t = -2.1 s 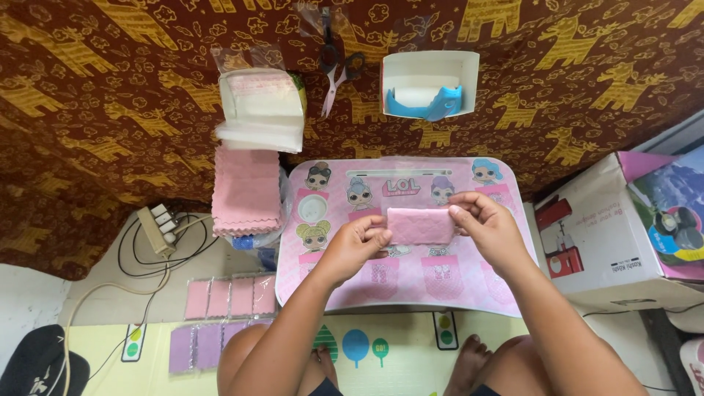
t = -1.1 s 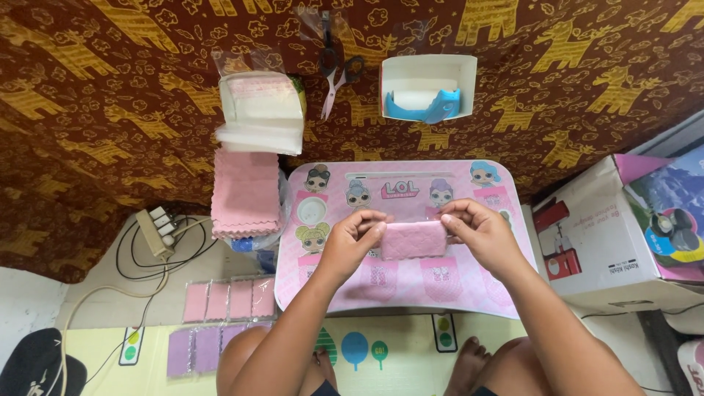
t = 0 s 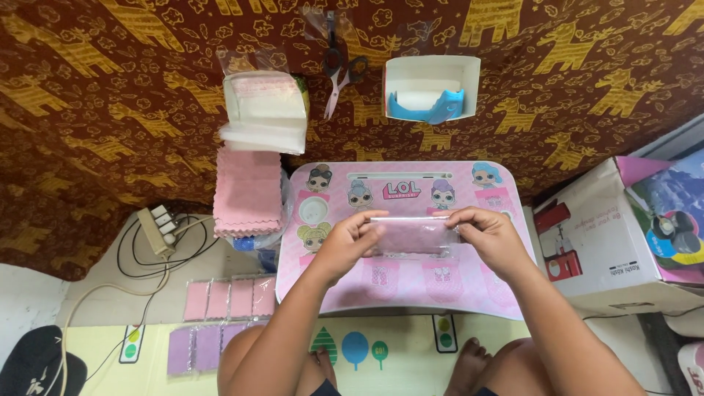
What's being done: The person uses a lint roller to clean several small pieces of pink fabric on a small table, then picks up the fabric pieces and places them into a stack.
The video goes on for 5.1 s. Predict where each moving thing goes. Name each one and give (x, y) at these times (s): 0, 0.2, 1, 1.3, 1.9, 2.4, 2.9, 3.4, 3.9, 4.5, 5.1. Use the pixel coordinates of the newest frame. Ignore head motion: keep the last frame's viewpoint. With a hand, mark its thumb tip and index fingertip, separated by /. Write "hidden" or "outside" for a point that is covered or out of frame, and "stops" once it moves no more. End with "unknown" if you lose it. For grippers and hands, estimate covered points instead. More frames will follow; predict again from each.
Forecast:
pink cloth in clear plastic bag: (414, 235) (412, 231) (407, 226) (408, 225) (409, 228) (413, 234) (412, 232) (397, 234) (301, 255) (190, 312) (179, 309)
left hand: (381, 229)/(385, 213) (378, 228)/(383, 217) (376, 225)/(380, 213) (376, 225)/(381, 212) (378, 226)/(384, 214) (384, 231)/(388, 218) (378, 225)/(382, 214) (367, 222)/(373, 204) (264, 254)/(266, 234) (158, 311)/(161, 296) (161, 320)/(166, 308)
right hand: (456, 227)/(446, 223) (467, 209)/(452, 192) (446, 235)/(443, 215) (448, 224)/(440, 218) (455, 217)/(449, 208) (445, 241)/(440, 213) (440, 239)/(430, 238) (421, 222)/(426, 184) (332, 238)/(322, 200) (222, 299)/(208, 269) (190, 284)/(190, 251)

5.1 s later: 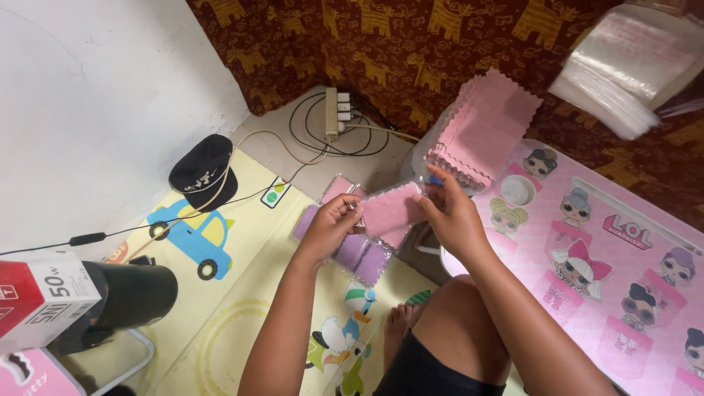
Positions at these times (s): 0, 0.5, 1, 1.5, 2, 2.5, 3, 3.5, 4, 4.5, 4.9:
pink cloth in clear plastic bag: (391, 212) (356, 192) (356, 202) stops
pink cloth with zigzag edges: (487, 123) (487, 123) (487, 123) (487, 123) (487, 123) (487, 123) (487, 123) (492, 125) (491, 126) (501, 162) (620, 242)
left hand: (363, 209)/(367, 200) (339, 198)/(338, 198) (346, 206)/(342, 206) (342, 214)/(337, 210) (348, 211)/(345, 201) (347, 225)/(348, 226) (375, 199)/(376, 195) (450, 169)/(458, 152) (460, 148)/(460, 146) (495, 143)/(502, 139) (611, 200)/(625, 199)
right hand: (417, 199)/(428, 168) (413, 211)/(426, 177) (410, 211)/(419, 182) (412, 213)/(419, 185) (416, 212)/(422, 186) (416, 212)/(420, 187) (419, 210)/(422, 185) (479, 185)/(484, 171) (496, 169)/(492, 166) (542, 165)/(534, 151) (683, 253)/(672, 236)

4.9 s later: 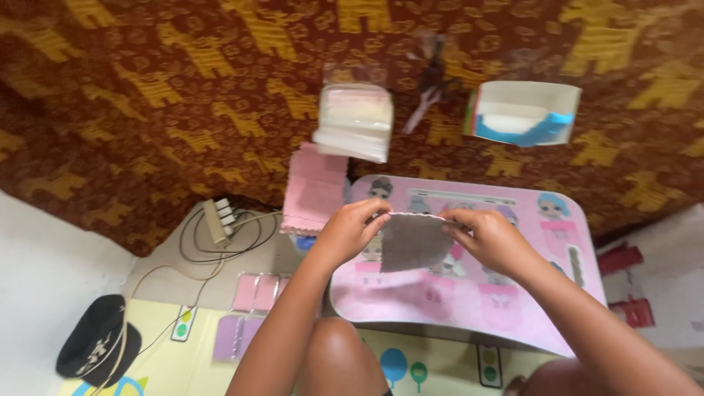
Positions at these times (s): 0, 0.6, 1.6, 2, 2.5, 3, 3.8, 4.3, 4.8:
pink cloth with zigzag edges: (416, 240) (475, 238) (466, 269) (463, 271) (463, 269) stops
blue lint roller: (524, 130) (524, 130) (524, 130) (505, 134) (569, 136) (488, 283) (489, 235) (495, 311) (475, 266)
left hand: (384, 215)/(393, 210) (447, 264)/(457, 258) (439, 306)/(439, 268) (436, 307)/(439, 271) (440, 306)/(438, 269) (439, 304)/(437, 268) (437, 303)/(438, 267) (435, 302)/(437, 266) (436, 302)/(427, 263)
right hand: (449, 230)/(440, 220) (511, 268)/(493, 262) (500, 264)/(481, 244) (552, 143)/(533, 144) (613, 204)/(637, 183) (491, 315)/(492, 291) (492, 269)/(495, 247) (509, 343)/(508, 318) (478, 296)/(481, 276)

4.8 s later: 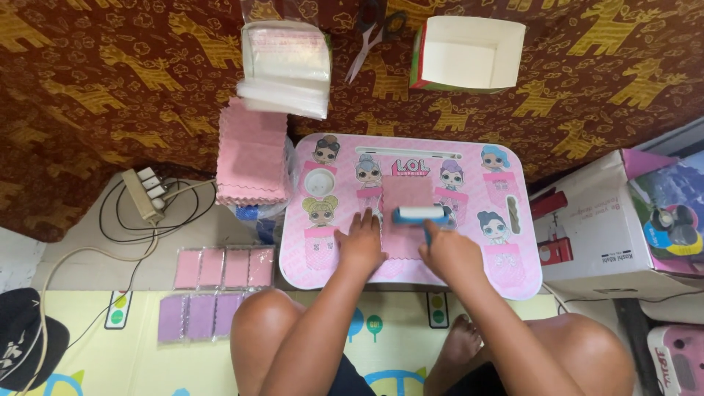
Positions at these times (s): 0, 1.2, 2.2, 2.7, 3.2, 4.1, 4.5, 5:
blue lint roller: (421, 218) (408, 231) (404, 209) (405, 232) (404, 189) (432, 240) (430, 177) (434, 228)
left hand: (385, 257)/(374, 219) (382, 254)/(363, 216) (382, 255)/(363, 216) (374, 261)/(362, 217) (369, 265)/(364, 217) (379, 254)/(377, 222) stops
right hand: (424, 247)/(427, 227) (415, 258)/(414, 239) (401, 239)/(406, 219) (404, 261)/(408, 242) (398, 219)/(406, 197) (432, 271)/(439, 250) (431, 206)/(435, 187) (436, 256)/(442, 238)

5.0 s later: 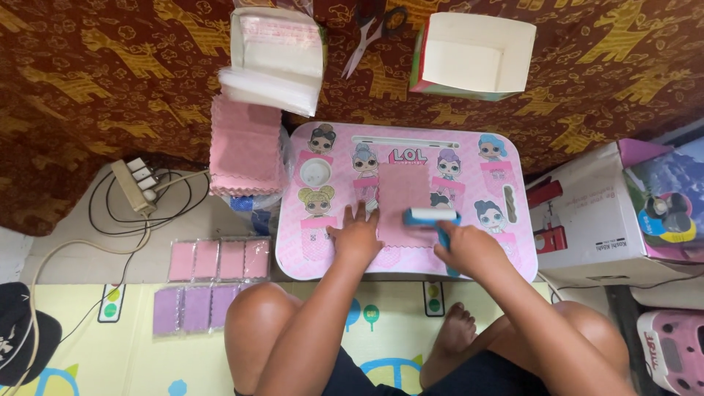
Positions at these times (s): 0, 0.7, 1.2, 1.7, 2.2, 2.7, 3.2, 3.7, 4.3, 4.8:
blue lint roller: (432, 219) (430, 193) (432, 167) (442, 181) (404, 176) (427, 176) (426, 178) (440, 202) (442, 207) (422, 206)
right hand: (436, 247)/(441, 229) (428, 222)/(436, 204) (464, 187)/(463, 168) (482, 182)/(472, 168) (445, 173)/(428, 164) (468, 173)/(453, 163) (469, 176)/(453, 166) (482, 203)/(472, 191) (484, 207)/(471, 197) (467, 202)/(448, 195)

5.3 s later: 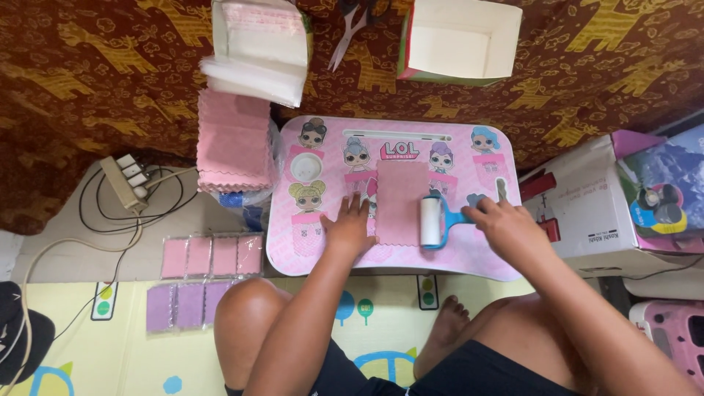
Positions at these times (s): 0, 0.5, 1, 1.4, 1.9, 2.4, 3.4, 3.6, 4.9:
blue lint roller: (438, 221) (387, 224) (406, 226) (419, 227) (434, 229) (425, 160) (429, 175) (428, 159) (464, 171)
left hand: (375, 239)/(366, 203) (360, 227)/(363, 200) (361, 229)/(363, 202) (371, 231)/(364, 202) (375, 236)/(364, 203) (374, 237)/(364, 202) (374, 237)/(363, 203) (373, 237)/(363, 203) (371, 250)/(373, 237)
right hand: (480, 225)/(469, 214) (428, 228)/(416, 215) (445, 226)/(432, 216) (460, 230)/(446, 218) (455, 261)/(457, 239) (428, 191)/(433, 174) (434, 202)/(439, 187) (433, 189)/(439, 172) (427, 253)/(426, 238)

